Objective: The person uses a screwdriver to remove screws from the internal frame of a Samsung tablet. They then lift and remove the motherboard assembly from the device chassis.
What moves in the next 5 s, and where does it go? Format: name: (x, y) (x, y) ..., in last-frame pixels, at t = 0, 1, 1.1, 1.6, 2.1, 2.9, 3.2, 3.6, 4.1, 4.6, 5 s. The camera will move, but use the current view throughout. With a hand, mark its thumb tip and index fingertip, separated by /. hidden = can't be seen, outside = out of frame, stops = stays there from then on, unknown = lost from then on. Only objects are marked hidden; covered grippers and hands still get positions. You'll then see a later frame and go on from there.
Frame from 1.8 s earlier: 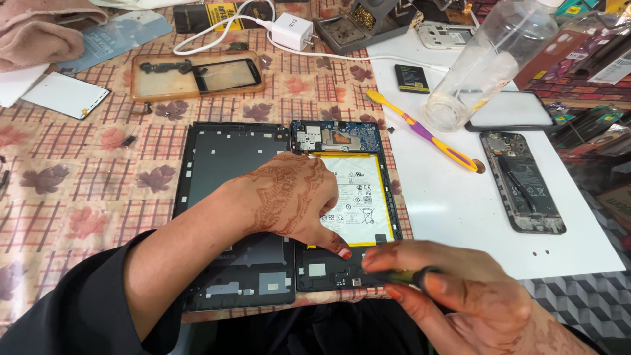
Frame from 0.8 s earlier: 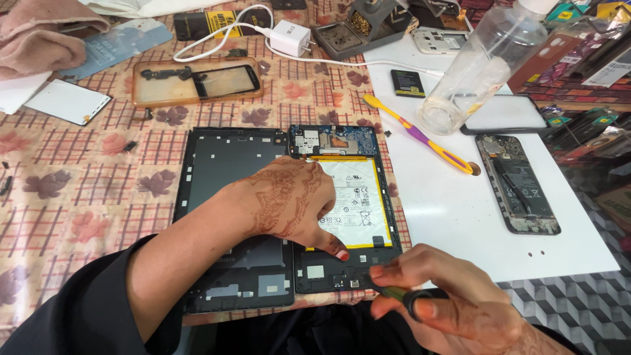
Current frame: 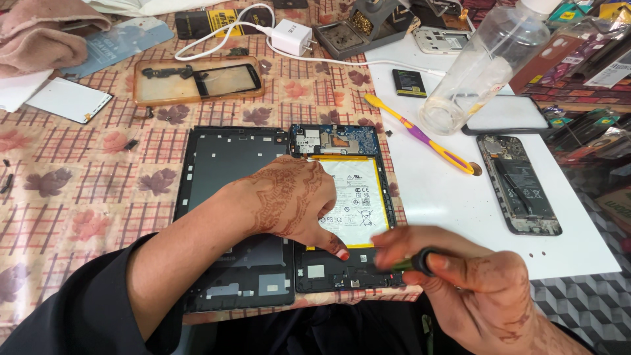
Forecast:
green and black screwdriver: (404, 264) (396, 257) (401, 259) (383, 263) (398, 273) (397, 269) (404, 264) (398, 245) (410, 261) (405, 280) (425, 266)
grey Samsung tablet back cover: (235, 215) (235, 215) (235, 215) (235, 215) (235, 215) (235, 215) (235, 215) (230, 219) (236, 206) (311, 205) (344, 225)
left hand: (339, 262)/(295, 226) (339, 262)/(301, 225) (339, 263)/(302, 225) (339, 264)/(300, 223) (340, 261)/(303, 224) (341, 256)/(308, 219) (257, 133)/(225, 105) (211, 140)/(197, 125) (235, 90)/(239, 88) (305, 105)/(313, 87) (346, 186)/(353, 126)
right hand: (420, 273)/(411, 267) (403, 270)/(425, 241) (401, 268)/(412, 236) (379, 302)/(417, 263) (387, 291)/(427, 256) (393, 293)/(429, 257) (400, 280)/(472, 252) (397, 256)/(458, 227) (430, 234)/(446, 205) (428, 238)/(419, 219) (390, 241)/(392, 222)

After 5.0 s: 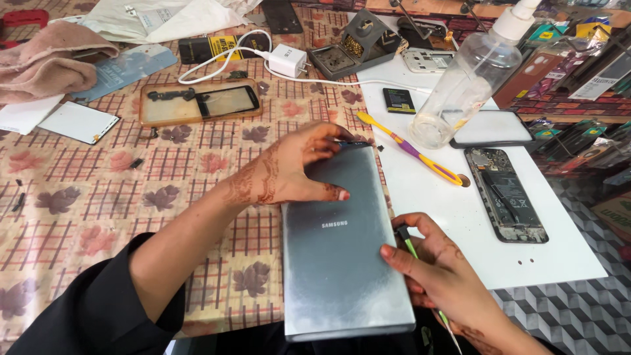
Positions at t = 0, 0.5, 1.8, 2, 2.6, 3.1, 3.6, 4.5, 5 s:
green and black screwdriver: (422, 276) (418, 229) (422, 183) (420, 190) (412, 213) stops
grey Samsung tablet back cover: (341, 237) (345, 212) (340, 215) (341, 215) (340, 215) (341, 216) (341, 218) (341, 217) (319, 238)
left hand: (342, 199)/(347, 141) (315, 186)/(306, 145) (304, 254)/(296, 146) (307, 254)/(297, 144) (308, 255)/(328, 165) (310, 255)/(330, 166) (306, 258)/(329, 167) (332, 193)/(321, 140) (318, 163)/(284, 169)
right hand: (387, 252)/(388, 234) (385, 230)/(392, 213) (402, 201)/(391, 172) (401, 198)/(390, 174) (345, 339)/(331, 273) (327, 313)/(312, 282) (336, 318)/(311, 289) (342, 329)/(314, 286) (338, 340)/(313, 326)

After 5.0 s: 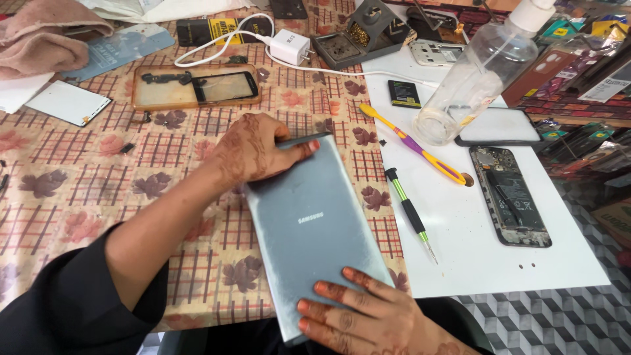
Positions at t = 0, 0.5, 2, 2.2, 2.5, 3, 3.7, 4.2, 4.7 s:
grey Samsung tablet back cover: (315, 233) (312, 247) (299, 233) (302, 232) (316, 219) (327, 204) (332, 221) (338, 223) (340, 225)
opened tablet body with battery: hidden hidden (323, 219) (327, 217) (344, 207) (344, 194) (349, 209) (354, 209) (355, 210)
left hand: (318, 155)/(283, 160) (317, 155)/(280, 168) (283, 82)/(262, 131) (283, 84)/(261, 132) (289, 87)/(280, 117) (316, 126)/(288, 98) (327, 198)/(332, 156) (324, 205)/(327, 162) (330, 177)/(334, 142)
right hand: (330, 336)/(306, 320) outside/(306, 334) unknown

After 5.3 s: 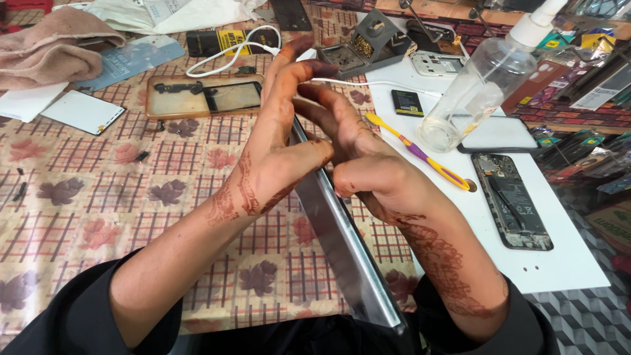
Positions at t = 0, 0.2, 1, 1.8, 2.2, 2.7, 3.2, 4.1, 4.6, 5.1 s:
green and black screwdriver: (418, 214) (418, 214) (418, 214) (418, 214) (418, 214) (418, 214) (418, 214) (412, 101) (398, 105) (399, 107)
grey Samsung tablet back cover: (335, 227) (325, 229) (321, 222) (245, 239) (223, 237) (223, 222) (221, 228) (232, 229) stops
opened tablet body with battery: (351, 219) (345, 220) (378, 201) (365, 209) (346, 217) (333, 221) (331, 222) (334, 221) stops
left hand: (324, 151)/(329, 74) (321, 148)/(328, 77) (312, 143)/(321, 74) (240, 112)/(262, 98) (247, 145)/(245, 133) (231, 136)/(226, 131) (222, 142)/(222, 135) (301, 212)/(305, 148) (293, 184)/(312, 134) (293, 182)/(309, 138)
right hand: (348, 182)/(304, 85) (341, 185)/(288, 94) (378, 153)/(340, 99) (369, 167)/(369, 108) (358, 175)/(359, 133) (355, 186)/(338, 150) (368, 177)/(380, 151) (392, 128)/(433, 59) (380, 122)/(417, 56) (380, 122)/(419, 54)

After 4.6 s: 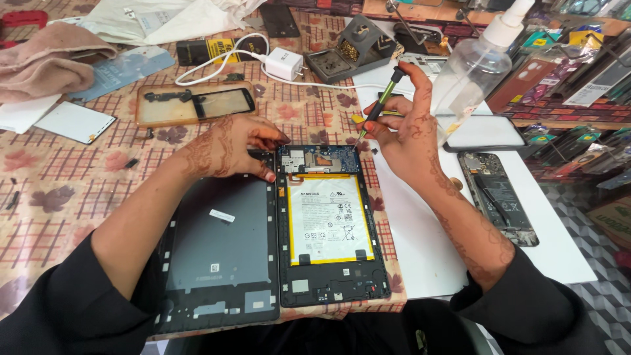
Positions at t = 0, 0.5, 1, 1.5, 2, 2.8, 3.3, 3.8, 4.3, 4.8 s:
left hand: (285, 187)/(303, 137) (285, 185)/(301, 141) (283, 183)/(294, 142) (283, 183)/(292, 141) (282, 183)/(294, 142) (287, 183)/(298, 136) (285, 179)/(290, 133) (283, 178)/(286, 143) stops
right hand: (370, 124)/(404, 58) (370, 124)/(405, 57) (363, 122)/(397, 51) (361, 116)/(405, 43) (355, 116)/(399, 49) (356, 106)/(401, 47) (353, 116)/(387, 57) stops

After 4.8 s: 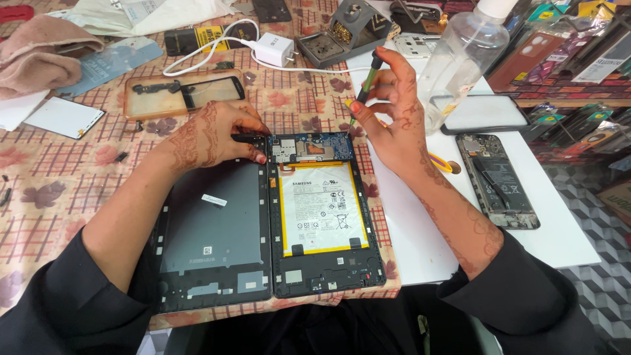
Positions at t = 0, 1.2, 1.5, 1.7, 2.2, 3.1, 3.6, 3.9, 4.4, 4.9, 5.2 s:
green and black screwdriver: (364, 93) (366, 98) (365, 98) (364, 96) (365, 96) (368, 97) (339, 111) (348, 106) (355, 112) stops
left hand: (280, 167)/(285, 133) (287, 142)/(289, 120) (288, 144)/(291, 121) (288, 145)/(291, 122) (289, 146)/(291, 123) (293, 148)/(293, 126) (302, 165)/(302, 149) (298, 155)/(300, 147) (254, 130)/(274, 124) (258, 158)/(274, 135) (252, 157)/(274, 135)
right hand: (349, 101)/(381, 36) (368, 105)/(385, 42) (366, 104)/(383, 38) (349, 104)/(377, 43) (364, 104)/(386, 34) (367, 104)/(395, 47) (337, 120)/(383, 71) (346, 114)/(393, 66) (353, 117)/(374, 64) stops

